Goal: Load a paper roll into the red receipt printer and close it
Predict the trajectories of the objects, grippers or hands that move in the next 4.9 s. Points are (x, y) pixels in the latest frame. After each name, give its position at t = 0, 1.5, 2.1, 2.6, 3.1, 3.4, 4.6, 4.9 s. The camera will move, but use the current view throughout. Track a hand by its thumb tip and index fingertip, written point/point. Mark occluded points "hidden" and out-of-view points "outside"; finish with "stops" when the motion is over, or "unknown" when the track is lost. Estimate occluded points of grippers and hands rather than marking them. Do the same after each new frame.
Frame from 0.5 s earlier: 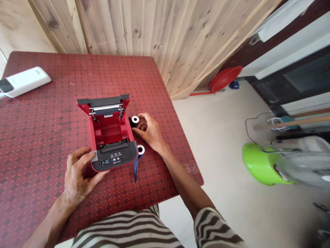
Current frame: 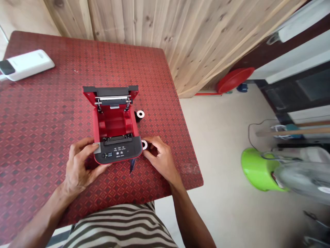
black paper roll with white end and loose bluish tail: (143, 145) (109, 130) (110, 134) hidden hidden hidden (112, 130) (112, 127)
left hand: (108, 159)/(96, 143) (106, 163)/(94, 146) (110, 150)/(94, 97) (114, 159)/(110, 133) (109, 161)/(94, 141) (105, 161)/(97, 147) stops
right hand: (146, 150)/(142, 143) (116, 141)/(112, 143) (119, 148)/(113, 147) (123, 151)/(116, 143) (147, 126)/(145, 124) (147, 126)/(144, 126) (114, 126)/(109, 127) (112, 124)/(110, 125)

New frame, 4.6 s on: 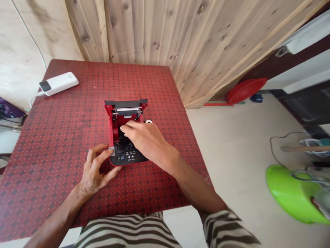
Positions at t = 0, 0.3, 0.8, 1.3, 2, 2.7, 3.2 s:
black paper roll with white end: (148, 123) (148, 123) (148, 123) (148, 123) (165, 139) (126, 136) (125, 136)
black paper roll with white end and loose bluish tail: (126, 136) (125, 134) (173, 146) (152, 151) stops
left hand: (117, 163)/(111, 150) (118, 163)/(113, 148) (124, 164)/(114, 144) stops
right hand: (127, 133)/(123, 134) (125, 131)/(123, 132) (165, 151)/(168, 141) (157, 152)/(154, 142) (161, 148)/(156, 135) (129, 132)/(128, 135) (128, 137)/(122, 139)

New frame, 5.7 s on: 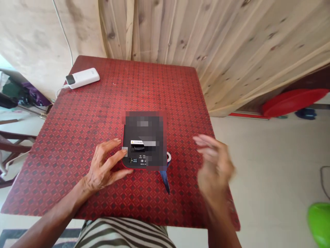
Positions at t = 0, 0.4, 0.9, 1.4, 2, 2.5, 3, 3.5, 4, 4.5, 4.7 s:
black paper roll with white end: hidden hidden (143, 140) (140, 136) (139, 131) (142, 136) (168, 126) stops
black paper roll with white end and loose bluish tail: (168, 158) (168, 158) (168, 158) (168, 158) (168, 158) (168, 158) (168, 158) (168, 156) (144, 136) (140, 134) (141, 134)
left hand: (129, 167)/(125, 151) (129, 165)/(127, 149) (130, 163)/(126, 150) (129, 164)/(125, 147) (133, 164)/(128, 142) stops
right hand: (196, 146)/(193, 132) (172, 140)/(183, 125) (200, 142)/(189, 146) (142, 135)/(137, 133) (139, 130)/(136, 130) (145, 134)/(141, 133) (165, 129)/(167, 124) (171, 158)/(166, 148) (152, 140)/(145, 133) (142, 131)/(139, 136) (147, 140)/(134, 140)

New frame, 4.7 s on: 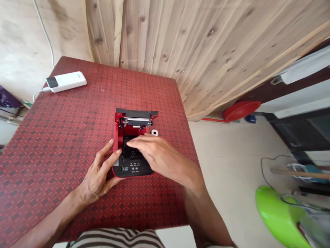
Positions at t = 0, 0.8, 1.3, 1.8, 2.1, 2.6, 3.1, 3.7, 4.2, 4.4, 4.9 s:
black paper roll with white end and loose bluish tail: (132, 143) (137, 152) hidden hidden hidden hidden hidden (133, 147) (130, 144) (166, 156) (155, 164)
left hand: (121, 171)/(119, 150) (133, 166)/(131, 122) (129, 173)/(135, 150) (120, 174)/(116, 153) (118, 174)/(116, 159) (116, 174)/(116, 159) (117, 174)/(118, 159) (118, 174)/(115, 156) stops
right hand: (137, 148)/(124, 148) (142, 162)/(135, 158) (150, 162)/(145, 156) (161, 176)/(150, 157) (160, 183)/(151, 159) (168, 173)/(153, 161) (168, 167)/(150, 165) (138, 148)/(132, 145) (134, 146)/(131, 144) (160, 161)/(159, 151) (156, 169)/(155, 154)

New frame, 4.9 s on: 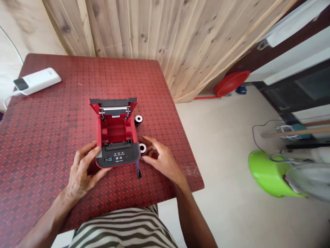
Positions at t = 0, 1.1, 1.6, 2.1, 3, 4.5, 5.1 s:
black paper roll with white end: (138, 121) (116, 133) (116, 135) (115, 136) hidden hidden hidden
left hand: (108, 163)/(97, 148) (108, 165)/(98, 148) (107, 166)/(98, 148) (107, 172)/(97, 147) (117, 169)/(113, 139) (105, 165)/(98, 150) (107, 165)/(100, 150)
right hand: (145, 153)/(142, 140) (122, 133)/(116, 134) (117, 130)/(114, 134) (117, 151)/(113, 150) (124, 155)/(118, 153) (144, 125)/(134, 128) (144, 124)/(134, 128)

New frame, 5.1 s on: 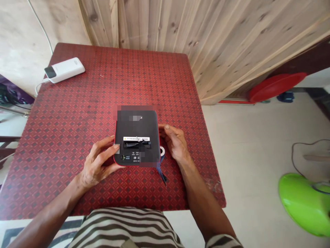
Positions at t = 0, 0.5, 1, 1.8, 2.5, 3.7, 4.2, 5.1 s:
black paper roll with white end: hidden (134, 133) (133, 131) (157, 126) (160, 118) stops
black paper roll with white end and loose bluish tail: (161, 152) (161, 152) (161, 152) (161, 152) (161, 152) (134, 132) (134, 133) hidden
left hand: (122, 162)/(118, 147) (120, 162)/(118, 146) (121, 162)/(118, 146) (121, 161)/(118, 144) (121, 159)/(118, 144) (122, 162)/(119, 145) (120, 168)/(116, 145) (134, 167)/(134, 138)
right hand: (165, 125)/(153, 127) (171, 123)/(161, 125) (132, 126)/(128, 127) (152, 132)/(155, 123) (167, 131)/(168, 123) (136, 127)/(131, 132) (138, 141)/(127, 143) (145, 157)/(140, 151)

